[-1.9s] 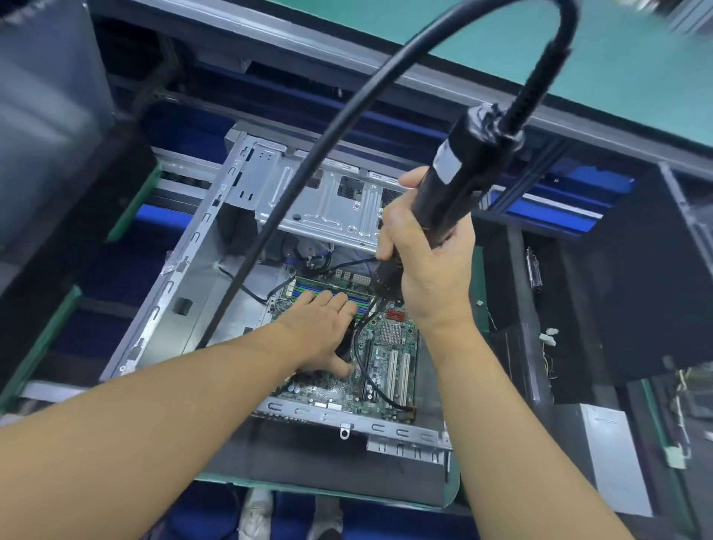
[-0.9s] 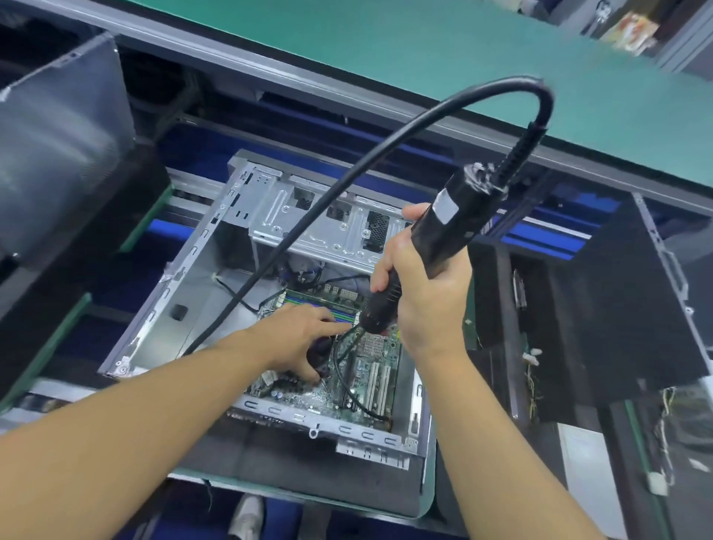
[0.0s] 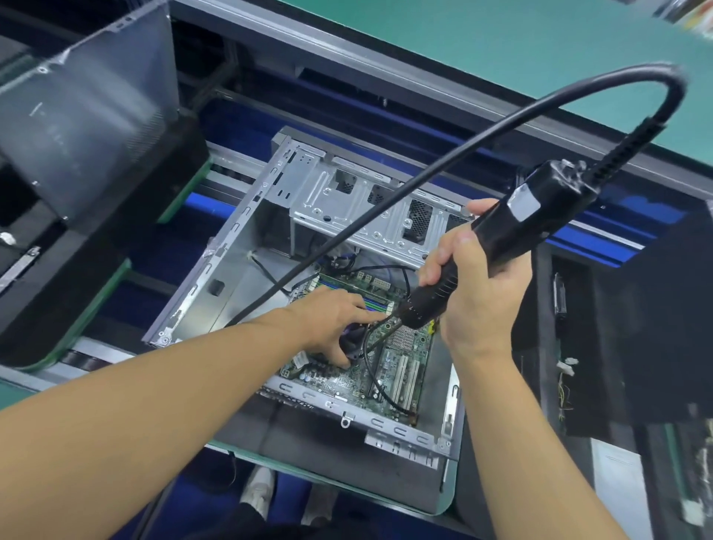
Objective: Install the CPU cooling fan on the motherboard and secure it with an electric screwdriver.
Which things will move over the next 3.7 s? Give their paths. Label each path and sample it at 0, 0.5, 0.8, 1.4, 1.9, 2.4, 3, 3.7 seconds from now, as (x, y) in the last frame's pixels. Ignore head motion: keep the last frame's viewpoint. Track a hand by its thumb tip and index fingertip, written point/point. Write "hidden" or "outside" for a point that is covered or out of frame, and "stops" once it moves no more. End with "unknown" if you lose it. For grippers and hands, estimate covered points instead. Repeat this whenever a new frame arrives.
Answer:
black corded electric screwdriver: (504, 234) (505, 234) (503, 236) (464, 249) (467, 255) (448, 241) (562, 288) (283, 199)
left hand: (351, 362)/(387, 308) (353, 362)/(388, 306) (352, 362)/(387, 307) (348, 367)/(367, 322) (347, 365)/(372, 322) (348, 369)/(379, 319) (327, 360)/(350, 303) (287, 254)/(306, 268)
right hand: (455, 233)/(465, 211) (458, 231)/(470, 210) (457, 233)/(469, 212) (405, 245)/(433, 226) (409, 256)/(426, 245) (399, 236)/(424, 218) (500, 260)/(540, 253) (236, 229)/(239, 171)

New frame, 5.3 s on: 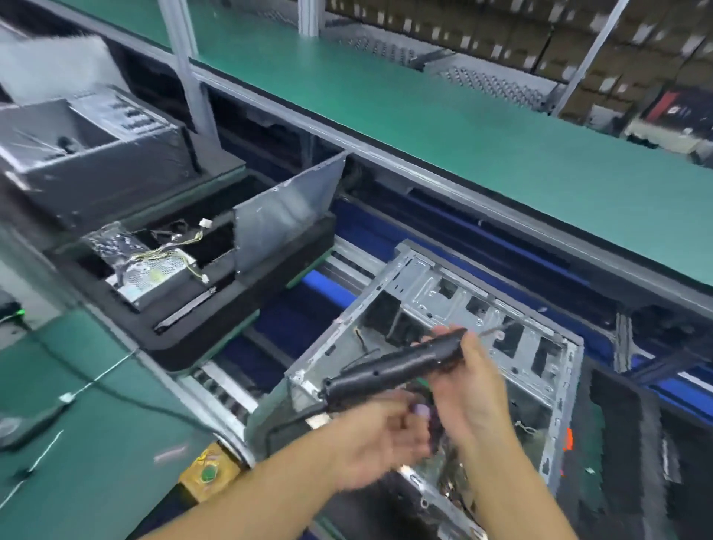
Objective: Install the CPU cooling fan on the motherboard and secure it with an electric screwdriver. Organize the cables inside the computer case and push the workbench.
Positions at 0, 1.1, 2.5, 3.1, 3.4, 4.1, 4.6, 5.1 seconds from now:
black corded electric screwdriver: (396, 367) outside (25, 503) stops
open metal computer case: (446, 384) (446, 384) (446, 384) (446, 384) (446, 384) (446, 384) (438, 377) (436, 373)
left hand: (407, 413)/(421, 408) (35, 506)/(6, 517) (163, 319)/(174, 324) (332, 353)/(331, 327) (381, 362)/(394, 337) (409, 449)/(432, 406) (383, 318)/(394, 303) (353, 313)/(377, 275)
right hand: (464, 331)/(439, 327) (88, 507)/(92, 492) (177, 350)/(167, 348) (386, 358)/(383, 353) (458, 425)/(472, 401) (483, 443)/(484, 421) (526, 458)/(557, 396) (533, 452)/(545, 426)

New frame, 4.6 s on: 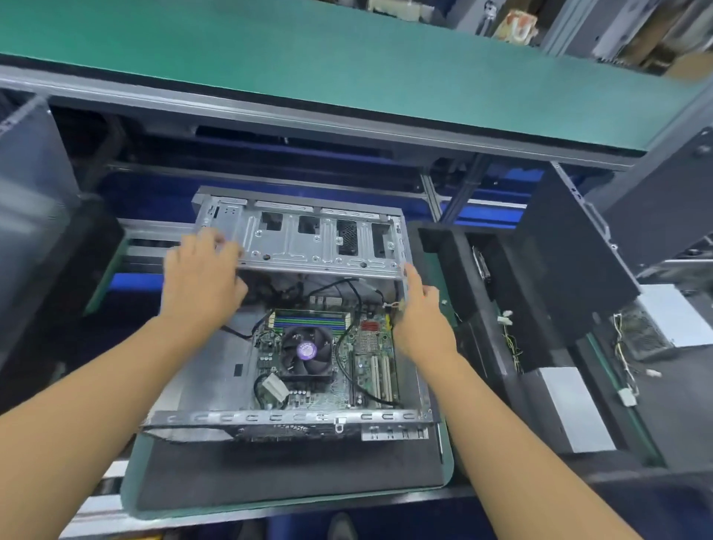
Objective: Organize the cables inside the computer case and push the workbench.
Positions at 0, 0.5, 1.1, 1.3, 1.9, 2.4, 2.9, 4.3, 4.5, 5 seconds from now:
open metal computer case: (299, 315) (299, 312) (304, 314) (304, 315) (305, 331) (324, 341) (283, 324) (317, 320) stops
left hand: (227, 282)/(231, 260) (190, 294)/(196, 239) (201, 298)/(195, 246) (199, 300)/(197, 247) (192, 315)/(190, 307) (216, 313)/(213, 308) (198, 292)/(182, 295) outside outside outside
right hand: (408, 327)/(410, 266) (410, 320)/(411, 294) (409, 314)/(422, 281) (405, 317)/(421, 270) (431, 334)/(440, 292) (447, 347)/(457, 304) (408, 320)/(418, 288) (188, 506)/(153, 516) outside outside

